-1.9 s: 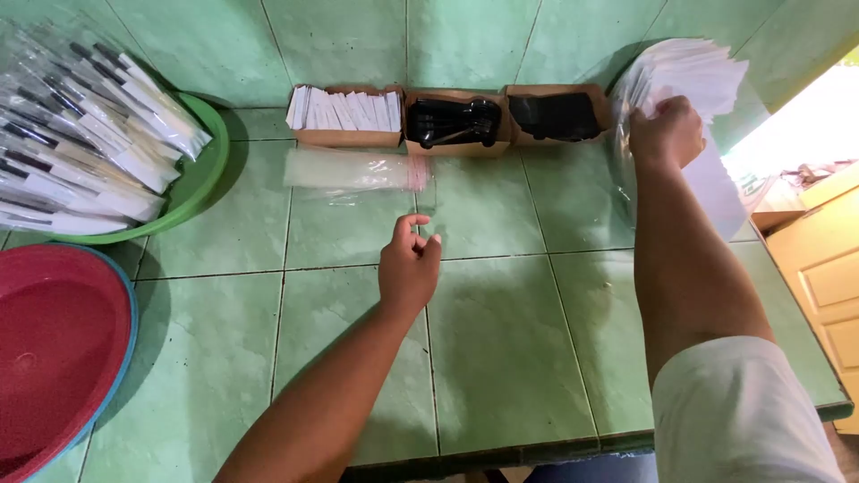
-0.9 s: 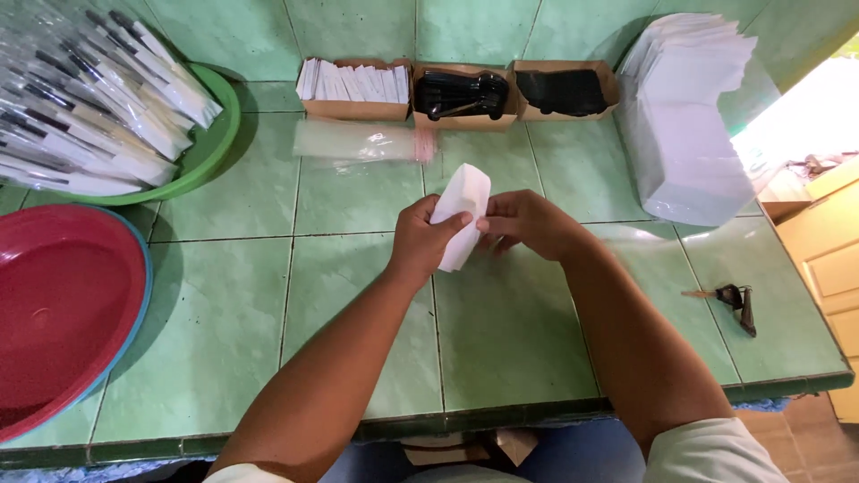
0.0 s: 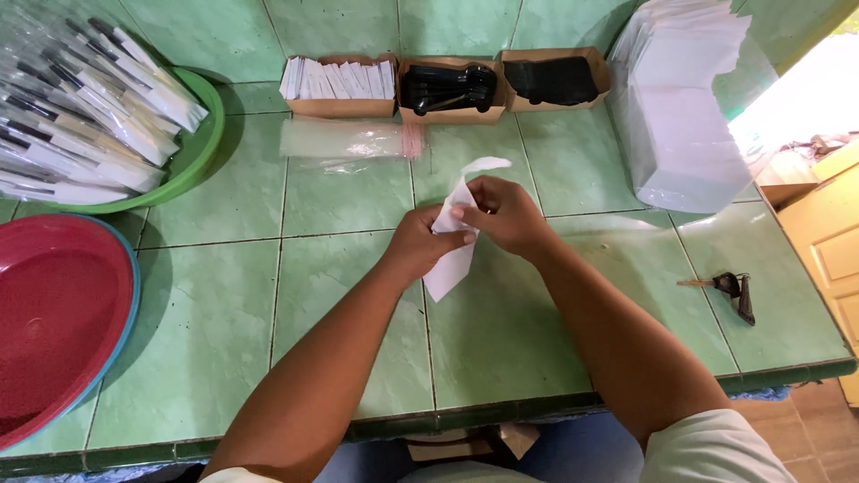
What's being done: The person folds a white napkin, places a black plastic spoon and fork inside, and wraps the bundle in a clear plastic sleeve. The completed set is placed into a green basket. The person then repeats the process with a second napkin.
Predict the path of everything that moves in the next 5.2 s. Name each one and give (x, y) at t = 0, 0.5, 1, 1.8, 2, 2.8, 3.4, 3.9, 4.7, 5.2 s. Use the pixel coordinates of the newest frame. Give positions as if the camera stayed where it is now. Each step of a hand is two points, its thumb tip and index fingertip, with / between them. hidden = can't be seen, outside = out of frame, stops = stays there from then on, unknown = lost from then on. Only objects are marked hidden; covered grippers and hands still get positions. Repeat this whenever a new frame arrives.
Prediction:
white paper napkin: (455, 231) (459, 234) (467, 200) (464, 236) (469, 234) (462, 235) stops
left hand: (478, 236)/(465, 232) (443, 214)/(451, 207) (432, 207)/(437, 186) (432, 206)/(423, 175) (434, 217)/(427, 184) (429, 219)/(416, 182) (422, 245)/(420, 247) (439, 232)/(415, 249) (443, 248)/(418, 245) (422, 230)/(410, 234)
right hand: (457, 210)/(461, 195) (471, 208)/(471, 200) (483, 198)/(484, 181) (494, 196)/(490, 169) (502, 193)/(496, 169) (495, 210)/(490, 174) (501, 261)/(494, 248) (495, 243)/(494, 238) (497, 233)/(492, 233) (514, 189)/(489, 202)

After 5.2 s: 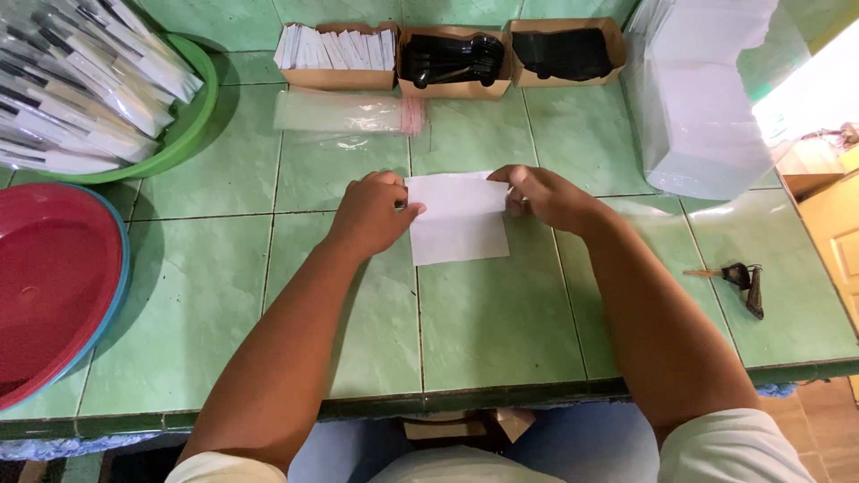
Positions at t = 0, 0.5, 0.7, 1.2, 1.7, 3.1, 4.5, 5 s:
white paper napkin: (458, 217) (457, 207) (458, 214) (455, 214) (457, 221) (458, 189) (478, 179) (475, 182)
left hand: (418, 209)/(406, 213) (414, 209)/(404, 218) (412, 205)/(403, 211) (413, 209)/(404, 220) (411, 207)/(399, 207) (419, 169)/(435, 159) (448, 229)/(457, 185) (445, 228)/(442, 222)
right hand: (515, 167)/(489, 181) (503, 187)/(499, 178) (498, 202)/(504, 198) (502, 201)/(501, 198) (501, 205)/(512, 196) (492, 173)/(492, 156) (469, 211)/(460, 209) (486, 215)/(475, 216)

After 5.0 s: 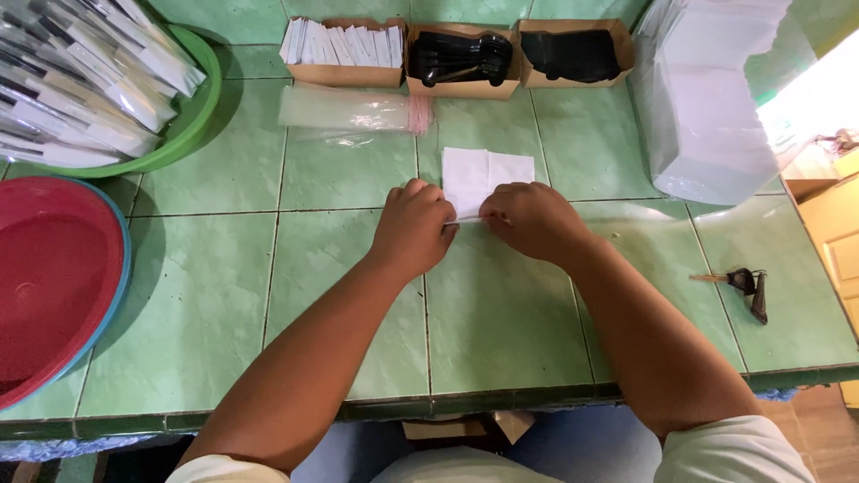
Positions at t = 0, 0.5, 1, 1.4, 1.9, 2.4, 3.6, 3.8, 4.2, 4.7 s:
left hand: (451, 229)/(449, 223) (450, 227)/(446, 221) (452, 223)/(444, 227) (449, 226)/(438, 230) (449, 221)/(437, 229) (465, 250)/(464, 233) (462, 230)/(448, 232) (463, 227)/(462, 224) (462, 228)/(465, 232) (463, 227)/(469, 232)
right hand: (494, 216)/(482, 217) (499, 216)/(493, 215) (500, 218)/(493, 215) (499, 221)/(494, 218) (519, 221)/(515, 217) (512, 238)/(495, 222) (505, 218)/(494, 216) (505, 219)/(493, 213) (537, 217)/(538, 196) (482, 232)/(500, 188)

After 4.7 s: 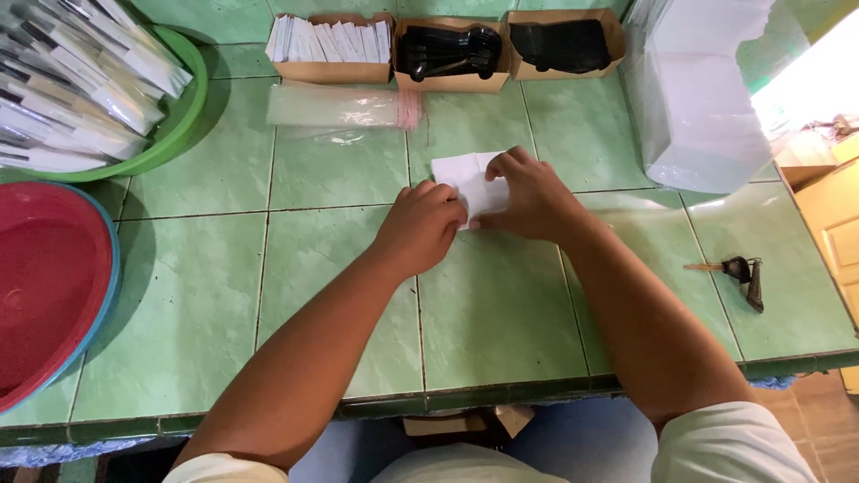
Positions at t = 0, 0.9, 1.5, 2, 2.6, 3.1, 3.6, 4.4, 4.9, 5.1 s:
white paper napkin: (479, 188) (483, 189) (479, 196) (472, 198) (478, 196) (489, 194) (489, 199) (466, 193) (456, 198) (460, 197)
left hand: (454, 222)/(461, 227) (453, 224)/(449, 189) (448, 223)/(441, 185) (453, 225)/(436, 184) (453, 225)/(444, 188) (451, 225)/(442, 188) (449, 224)/(442, 187) (438, 214)/(439, 194) (439, 213)/(433, 191) (443, 216)/(441, 209)
right hand: (474, 227)/(491, 182) (505, 178)/(502, 152) (465, 167)/(458, 158) (481, 178)/(469, 172) (506, 189)/(488, 178) (515, 153)/(507, 151) (475, 163)/(464, 165) (472, 168)/(466, 167) (476, 199)/(468, 199) (478, 203)/(471, 203)

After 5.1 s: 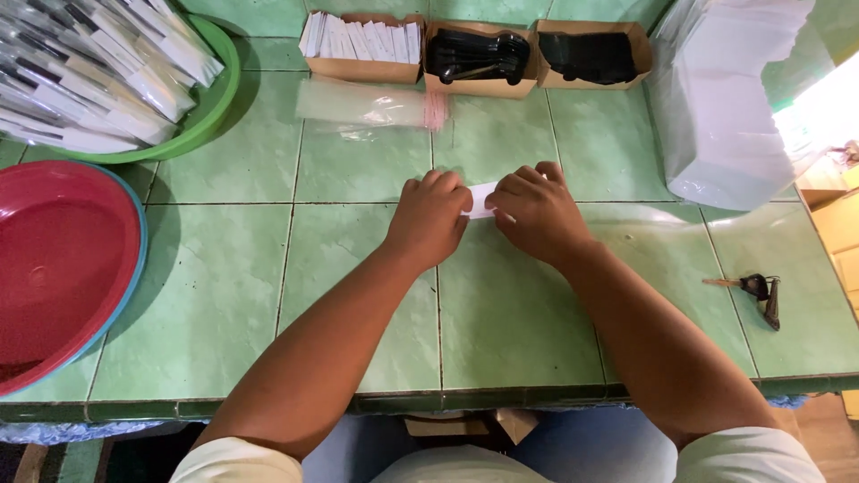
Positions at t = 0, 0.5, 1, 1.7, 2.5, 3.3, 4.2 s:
white paper napkin: (482, 200) (482, 201) (488, 185) (483, 217) (466, 175) (457, 179) (480, 211)
left hand: (463, 218)/(462, 211) (462, 219)/(455, 222) (480, 194)/(443, 140) (471, 178)/(482, 168) (419, 155)/(432, 140) (408, 156)/(422, 142) (463, 181)/(479, 172)
right hand: (500, 207)/(493, 207) (499, 214)/(491, 209) (505, 191)/(503, 185) (491, 211)/(482, 218) (491, 199)/(488, 196) (505, 197)/(511, 174) (495, 210)/(490, 206)

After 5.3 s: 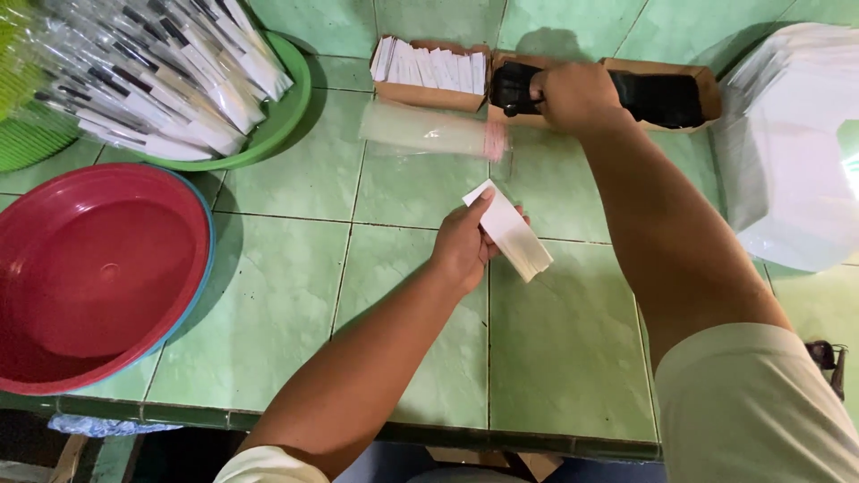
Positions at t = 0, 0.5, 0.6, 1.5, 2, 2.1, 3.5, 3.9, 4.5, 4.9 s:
white paper napkin: (509, 231) (510, 230) (511, 230) (511, 229) (513, 225) (512, 225) (476, 194) (491, 201) (505, 211) (508, 215)
black plastic spoon: hidden hidden hidden (545, 107) (616, 134) (623, 163) (533, 218) (525, 229) (527, 225) (532, 229)
left hand: (491, 191)/(499, 198) (491, 190)/(500, 196) (492, 190)/(500, 197) (491, 190)/(502, 197) (494, 192)/(502, 196) (493, 191)/(505, 195) (454, 176)/(469, 161) (472, 183)/(486, 166) (493, 195)/(508, 176) (500, 201)/(521, 182)
right hand: (551, 99)/(537, 101) (552, 106)/(544, 113) (547, 109)/(539, 101) (570, 89)/(567, 90) (635, 113)/(649, 111) (637, 143)/(649, 144) (560, 235)/(570, 240) (548, 250)/(552, 256) (544, 253)/(557, 240) (544, 258)/(557, 242)

